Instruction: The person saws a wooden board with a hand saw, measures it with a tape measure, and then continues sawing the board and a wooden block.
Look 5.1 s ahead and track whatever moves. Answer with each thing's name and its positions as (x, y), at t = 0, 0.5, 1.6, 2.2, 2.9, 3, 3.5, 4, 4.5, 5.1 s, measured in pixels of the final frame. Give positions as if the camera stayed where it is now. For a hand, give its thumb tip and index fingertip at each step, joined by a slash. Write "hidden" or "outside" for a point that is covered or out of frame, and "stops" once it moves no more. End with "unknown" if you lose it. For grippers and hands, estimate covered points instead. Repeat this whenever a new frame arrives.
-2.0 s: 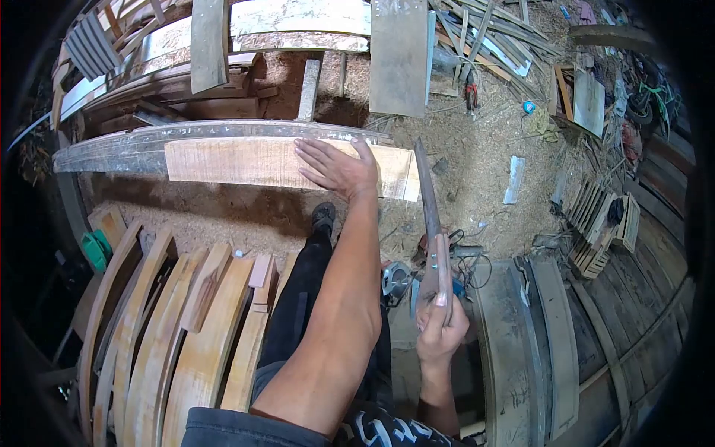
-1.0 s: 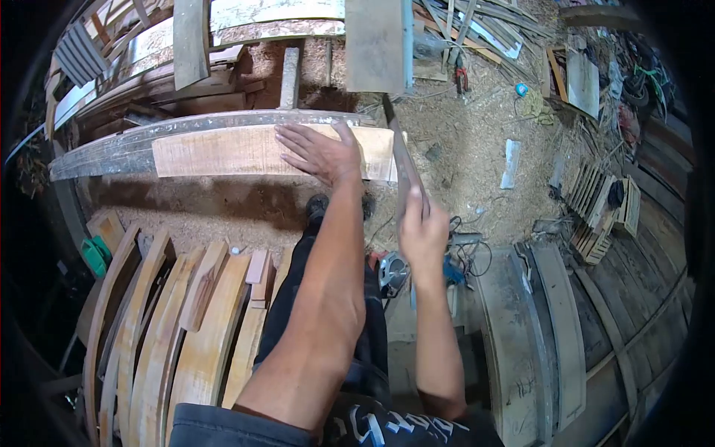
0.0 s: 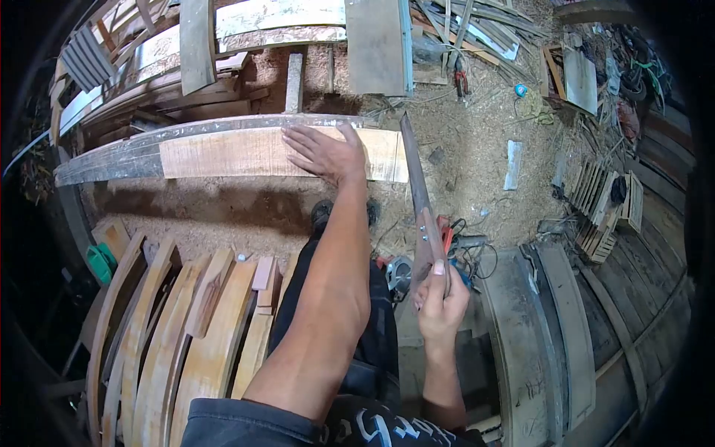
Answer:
hand saw with wooden handle: (423, 212) (421, 221) (419, 191) (412, 214) (409, 184) (410, 184) (416, 178) (411, 177) (409, 166) (423, 229)
right hand: (438, 263)/(429, 282) (429, 282)/(421, 292) (430, 241)/(420, 257) (423, 261)/(414, 275) (420, 217)/(411, 230) (425, 211)/(413, 227) (421, 176)/(417, 185) (408, 199)/(401, 217) (415, 196)/(399, 223) (433, 292)/(413, 313)

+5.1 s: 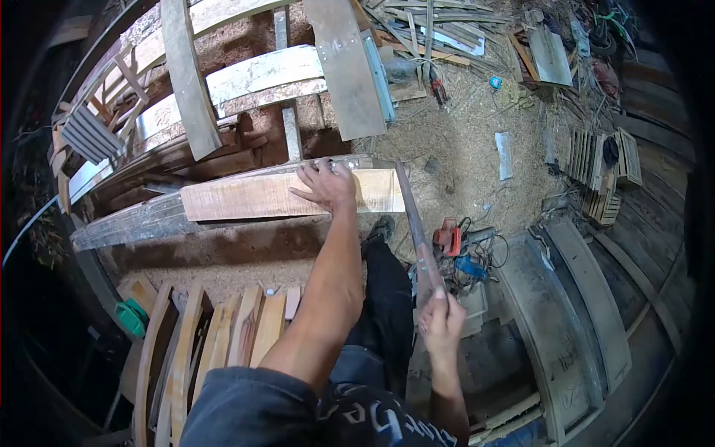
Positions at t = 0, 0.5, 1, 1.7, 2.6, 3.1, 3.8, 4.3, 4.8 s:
light wooden board: (290, 194) (291, 195) (292, 195) (305, 198) (312, 193) stops
hand saw with wooden handle: (421, 244) (401, 199) (416, 243) (401, 241) (400, 255) (401, 244) (399, 228) stops
left hand: (336, 164)/(326, 161) (338, 165)/(326, 159) (339, 167)/(323, 158) (386, 212)/(379, 170) (382, 168)/(368, 164) stops
right hand: (437, 291)/(425, 310) (408, 221)/(402, 236) (435, 265)/(424, 286) (404, 287)/(396, 296) (402, 302)/(398, 309) (402, 288)/(396, 295) (398, 275)/(392, 284) (401, 271)/(396, 282) (403, 272)/(397, 279)

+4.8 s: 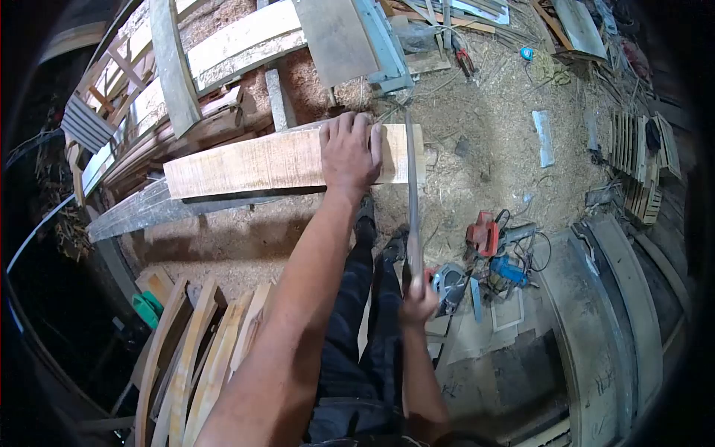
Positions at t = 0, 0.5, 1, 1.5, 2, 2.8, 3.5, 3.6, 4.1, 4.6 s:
light wooden board: (290, 160) (294, 160) (294, 164) (303, 169) (311, 166) (305, 164) (297, 166) stops
hand saw with wooden handle: (413, 212) (415, 181) (416, 207) (422, 248) (426, 252) (427, 247) (421, 197) (427, 250) (424, 235) (419, 177)
right hand: (416, 274)/(410, 283) (418, 235)/(411, 252) (420, 277)/(414, 285) (427, 284)/(423, 279) (435, 294)/(431, 273) (440, 301)/(427, 302) (431, 246)/(421, 264) (433, 304)/(424, 317) (429, 291)/(418, 303) (433, 236)/(424, 259)

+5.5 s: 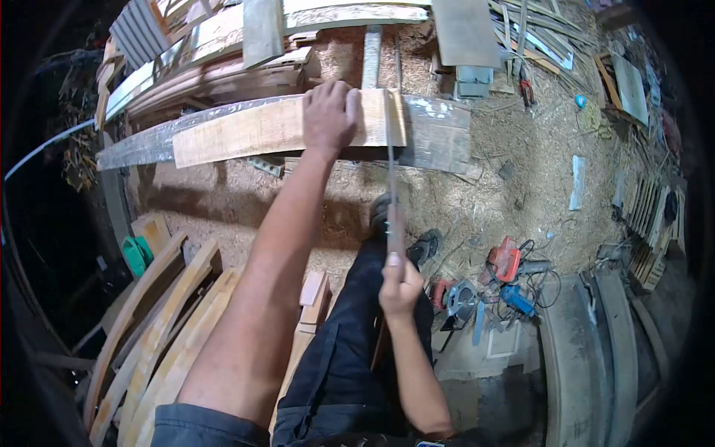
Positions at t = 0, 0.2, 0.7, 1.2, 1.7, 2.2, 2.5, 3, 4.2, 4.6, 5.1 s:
hand saw with wooden handle: (393, 196) (383, 166) (386, 134) (379, 122) (382, 160) (383, 212) (383, 178) (378, 209) (376, 179) (379, 189) (380, 205)
left hand: (355, 96)/(348, 95) (356, 94)/(351, 93) (357, 93)/(352, 90) (354, 96)/(344, 74) (356, 96)/(345, 74) (355, 92)/(344, 73) (358, 93)/(348, 76) (356, 94)/(346, 79) stops
right hand: (392, 255)/(387, 272) (395, 240)/(390, 263) (406, 210)/(398, 231) (397, 204)/(389, 229) (396, 245)/(390, 266) (394, 280)/(387, 298) (399, 246)/(390, 264) (391, 279)/(383, 288) (395, 258)/(391, 266) (395, 279)/(389, 298) (402, 277)/(392, 290)

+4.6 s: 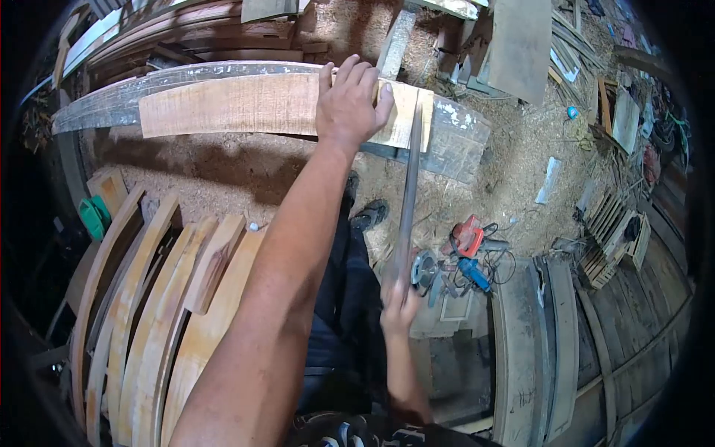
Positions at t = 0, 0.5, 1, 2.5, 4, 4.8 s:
light wooden board: (284, 105) (285, 104) (285, 103) (278, 91) (262, 93) (262, 93)
hand saw with wooden handle: (408, 212) (409, 230) (425, 171) (414, 238) (447, 127) (447, 127)
left hand: (384, 87)/(374, 71) (385, 85)/(373, 69) (386, 87)/(375, 72) (393, 82)/(373, 67) (379, 250)/(395, 227) (588, 334)/(583, 332)
right hand: (400, 283)/(388, 294) (406, 281)/(392, 288) (429, 230)/(415, 247) (417, 306)/(410, 308) (497, 317)/(515, 305) (590, 349)/(589, 341)

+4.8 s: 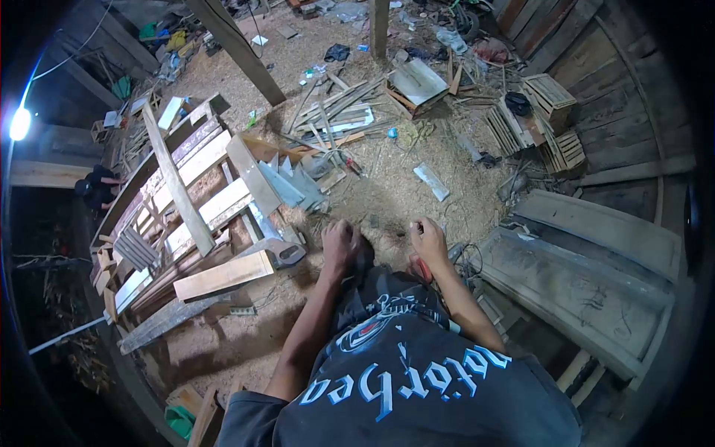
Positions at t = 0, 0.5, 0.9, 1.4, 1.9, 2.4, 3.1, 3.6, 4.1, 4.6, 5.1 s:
blue tape measure: (392, 133) (392, 133) (392, 133) (392, 133) (398, 132) (400, 93) (399, 81) (375, 116) (345, 129) (327, 193) (297, 212)
left hand: (358, 231)/(351, 235) (395, 142)/(390, 144) (392, 111)/(388, 112) (390, 127)/(388, 127) (386, 127)/(389, 128) (388, 86)/(391, 91) (332, 229)/(331, 230) (265, 222)/(256, 244) (234, 194)/(238, 194) (266, 211)/(268, 212) (260, 258)/(264, 259)
right hand: (413, 225)/(416, 223) (446, 148)/(450, 144) (435, 106)/(436, 105) (399, 124)/(399, 124) (394, 128)/(393, 123) (402, 83)/(390, 79) (401, 83)/(394, 83) (370, 120)/(369, 117) (334, 133)/(336, 132) (307, 181)/(312, 185) (282, 208)/(290, 209)

